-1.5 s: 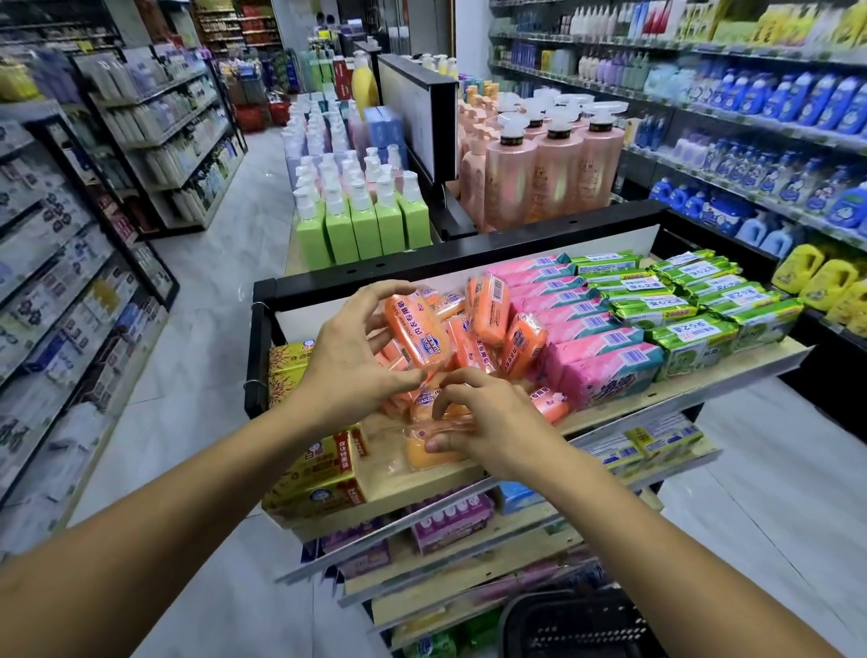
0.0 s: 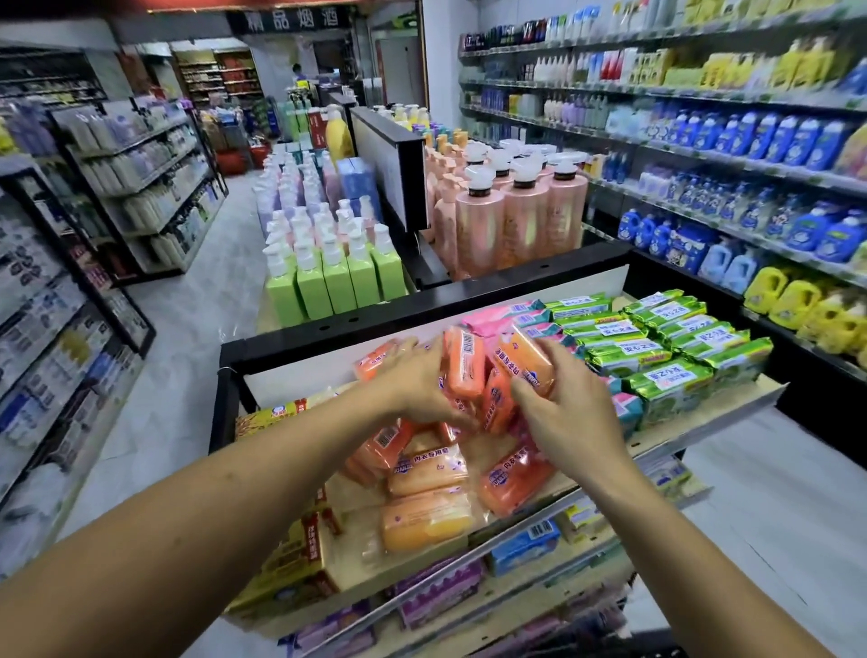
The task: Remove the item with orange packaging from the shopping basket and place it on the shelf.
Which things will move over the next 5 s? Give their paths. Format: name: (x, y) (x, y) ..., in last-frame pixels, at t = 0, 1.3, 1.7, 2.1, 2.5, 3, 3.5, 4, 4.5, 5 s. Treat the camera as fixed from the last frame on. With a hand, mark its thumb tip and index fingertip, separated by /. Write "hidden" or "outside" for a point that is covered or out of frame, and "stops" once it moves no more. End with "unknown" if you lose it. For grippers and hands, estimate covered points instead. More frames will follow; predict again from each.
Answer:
light orange wrapped soap bar: (522, 360) (475, 338) (488, 333) (501, 327) (554, 363) (572, 394) (568, 407) (550, 408) (553, 405) (545, 403)
orange wrapped soap bar: hidden (397, 320) (409, 346) (406, 329) (465, 406) (488, 435) (472, 415) (496, 441) (502, 435) (491, 448)
orange wrapped soap bar: (463, 361) (436, 346) (447, 354) (467, 372) stops
left hand: (481, 426)/(451, 343) (422, 358)/(404, 285) (432, 378)/(426, 324) (431, 346)/(413, 320) (485, 405)/(481, 384) (488, 431)/(506, 405) (485, 364)/(485, 361) (523, 466)/(507, 394) (520, 451)/(495, 424) (483, 427)/(489, 423)
right hand: (510, 373)/(524, 340) (448, 335)/(462, 335) (478, 337)/(469, 324) (504, 316)/(498, 307) (575, 359)/(555, 352) (586, 388)/(571, 384) (580, 402)/(567, 401) (565, 404)/(548, 399) (570, 419)/(559, 385) (558, 418)/(554, 387)

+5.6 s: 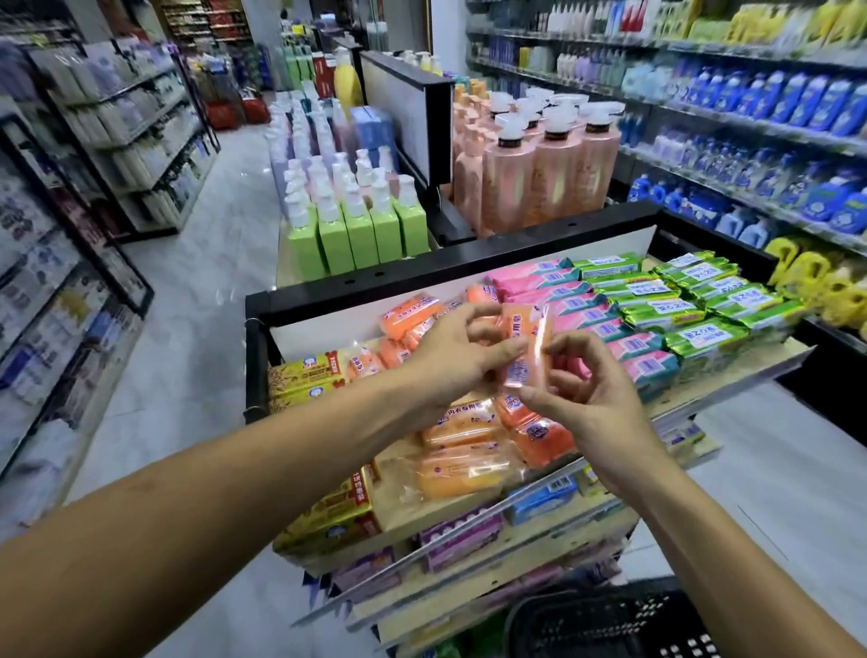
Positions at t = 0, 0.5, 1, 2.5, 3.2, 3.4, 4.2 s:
light orange wrapped soap bar: (523, 347) (475, 341) (487, 357) (511, 367) stops
orange wrapped soap bar: (524, 337) (521, 334) (543, 317) (576, 309) (577, 301) (573, 309) (580, 315)
orange wrapped soap bar: (503, 326) (503, 326) (503, 326) (497, 321) (464, 306) (463, 307) (550, 398)
left hand: (522, 347)/(513, 315) (468, 321)/(471, 314) (483, 346)/(489, 321) (506, 329)/(486, 323) (450, 287)/(480, 298) (454, 288)/(468, 292) (537, 402)/(532, 380)
right hand: (523, 395)/(545, 356) (517, 357)/(494, 312) (531, 335)/(532, 292) (582, 329)/(592, 288) (586, 320)/(603, 278) (582, 328)/(600, 284) (587, 336)/(608, 296)

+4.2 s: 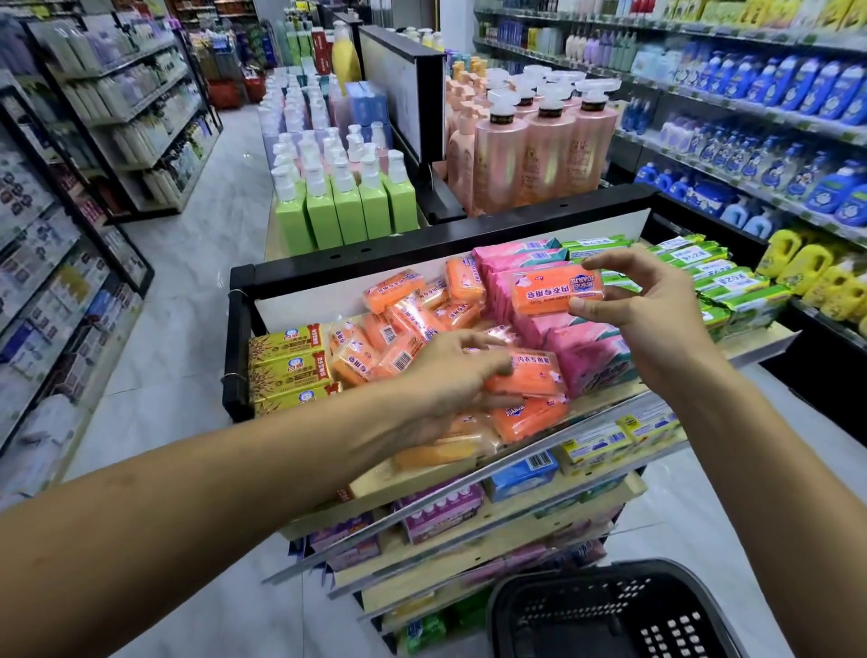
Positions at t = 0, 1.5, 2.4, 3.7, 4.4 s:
orange wrapped soap bar: (557, 289) (488, 308) (510, 351) (498, 361) (498, 361)
orange wrapped soap bar: (526, 373) (521, 379) (521, 391) stops
orange wrapped soap bar: (463, 278) (463, 278) (463, 278) (468, 272) (492, 318)
left hand: (512, 376)/(508, 355) (496, 320)/(488, 298) (503, 341)/(495, 352) (450, 288)/(466, 256) (511, 333)/(468, 330)
right hand: (565, 312)/(585, 271) (493, 297)/(482, 264) (538, 409)/(521, 384) (548, 357)/(547, 348) (506, 352)/(502, 337)

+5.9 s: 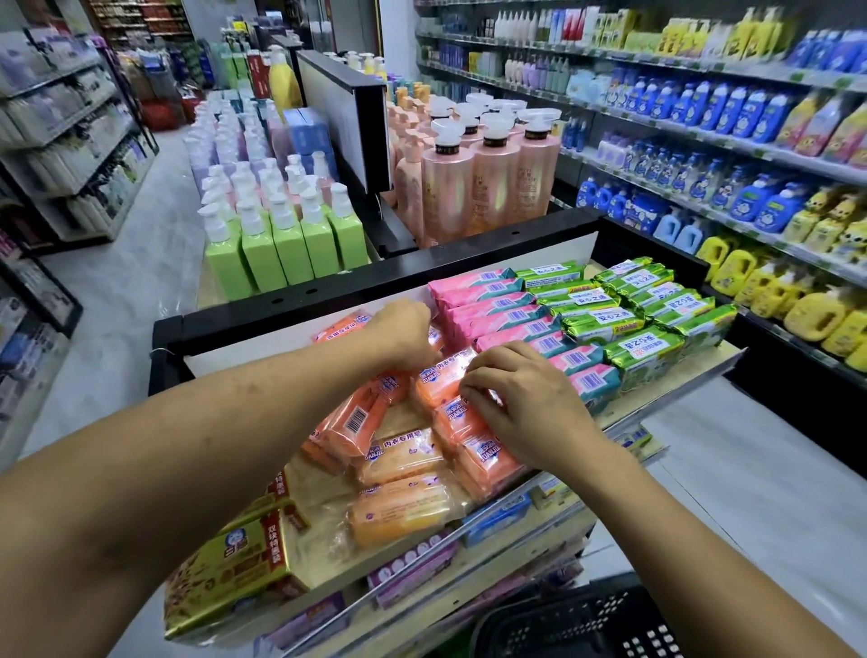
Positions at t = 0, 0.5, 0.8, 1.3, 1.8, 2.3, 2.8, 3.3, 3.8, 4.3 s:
orange wrapped soap bar: (432, 339) (432, 335) (423, 338) (425, 358) (438, 357) (430, 359) (418, 360) (385, 367) stops
orange wrapped soap bar: (343, 328) (343, 328) (343, 328) (343, 328) (343, 328) (343, 328) (343, 328) (373, 360) (386, 335) (420, 350)
left hand: (440, 352)/(422, 344) (446, 300)/(423, 312) (421, 302)/(402, 321) (411, 325)/(395, 344) (443, 352)/(438, 333) (415, 351)/(431, 330) (417, 343)/(403, 350) (379, 386)/(401, 320) (402, 307)/(413, 292) (439, 321)/(449, 308)

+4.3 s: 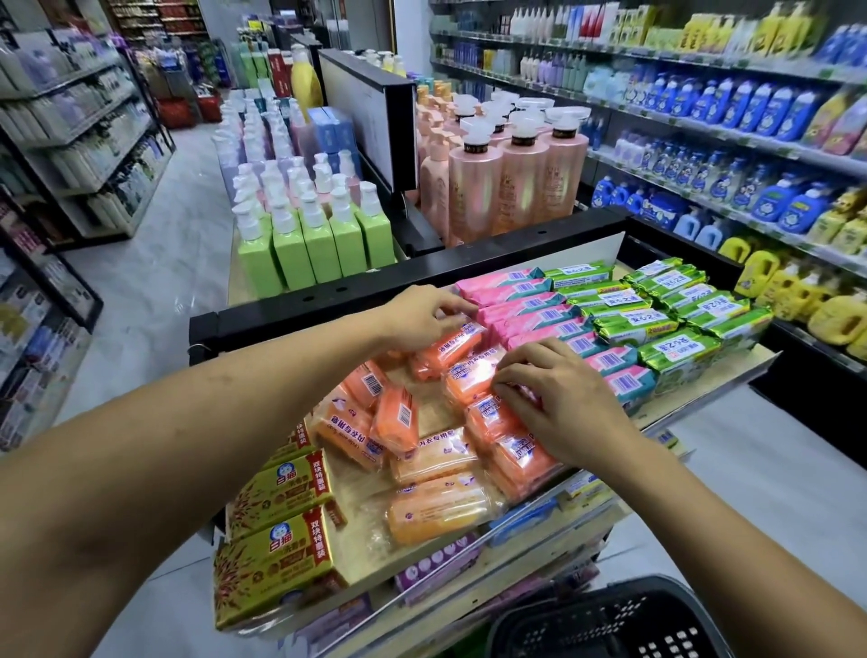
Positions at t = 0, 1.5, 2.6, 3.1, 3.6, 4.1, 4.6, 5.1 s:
orange wrapped soap bar: (396, 418) (396, 418) (389, 347) (430, 274) (442, 305) (434, 309) (418, 254) (421, 289)
left hand: (469, 320)/(479, 308) (471, 334)/(430, 363) (409, 334)/(399, 328) (427, 271)/(424, 275) (374, 333)/(380, 317) (358, 312)/(352, 278) (336, 292)/(335, 288) (336, 296)/(336, 292)
right hand: (497, 388)/(497, 388) (498, 388)/(497, 387) (503, 372)/(494, 379) (439, 296)/(425, 243) (460, 324)/(431, 286) (454, 314)/(421, 299) (422, 269)/(415, 262) (447, 328)/(415, 277)

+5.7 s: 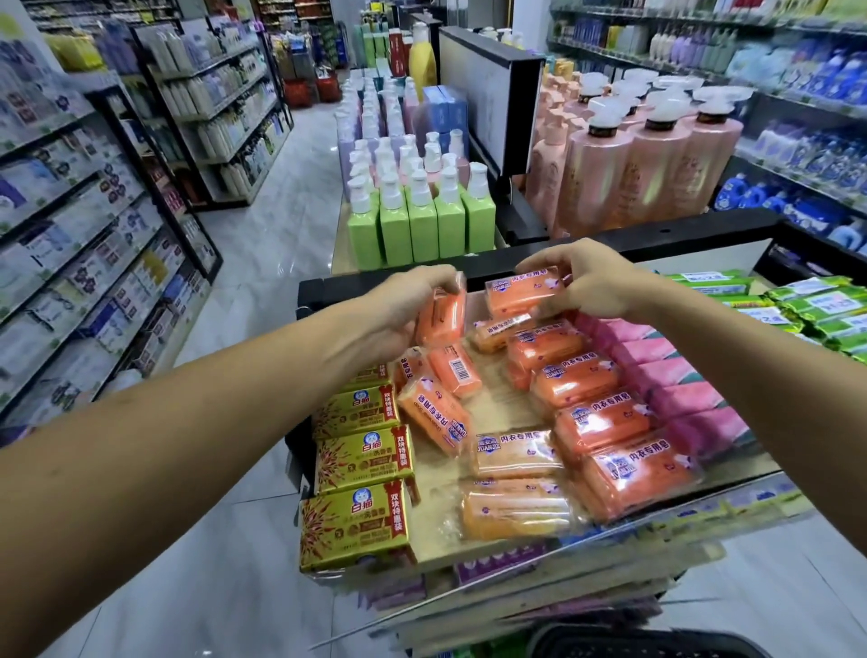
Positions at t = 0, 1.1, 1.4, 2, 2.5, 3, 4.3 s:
light orange wrapped soap bar: (501, 331) (502, 304) (453, 298) (461, 292) (520, 298) (524, 439) (519, 481)
orange wrapped soap bar: (524, 292) (552, 269) (522, 306) (517, 342) (517, 342) (517, 342) hidden
orange wrapped soap bar: (410, 368) (410, 368) (410, 368) (410, 368) (410, 368) (410, 368) (475, 313)
left hand: (466, 293)/(461, 294) (491, 326)/(466, 310) (446, 325)/(425, 307) (455, 326)/(439, 305) (495, 457)/(469, 428) (497, 530)/(471, 501) (452, 273)/(463, 296)
right hand: (533, 320)/(517, 275) (553, 290)/(542, 254) (529, 325)/(510, 294) (496, 241)/(481, 256) (531, 289)/(513, 256) (510, 471)/(472, 406) (497, 323)/(503, 280)

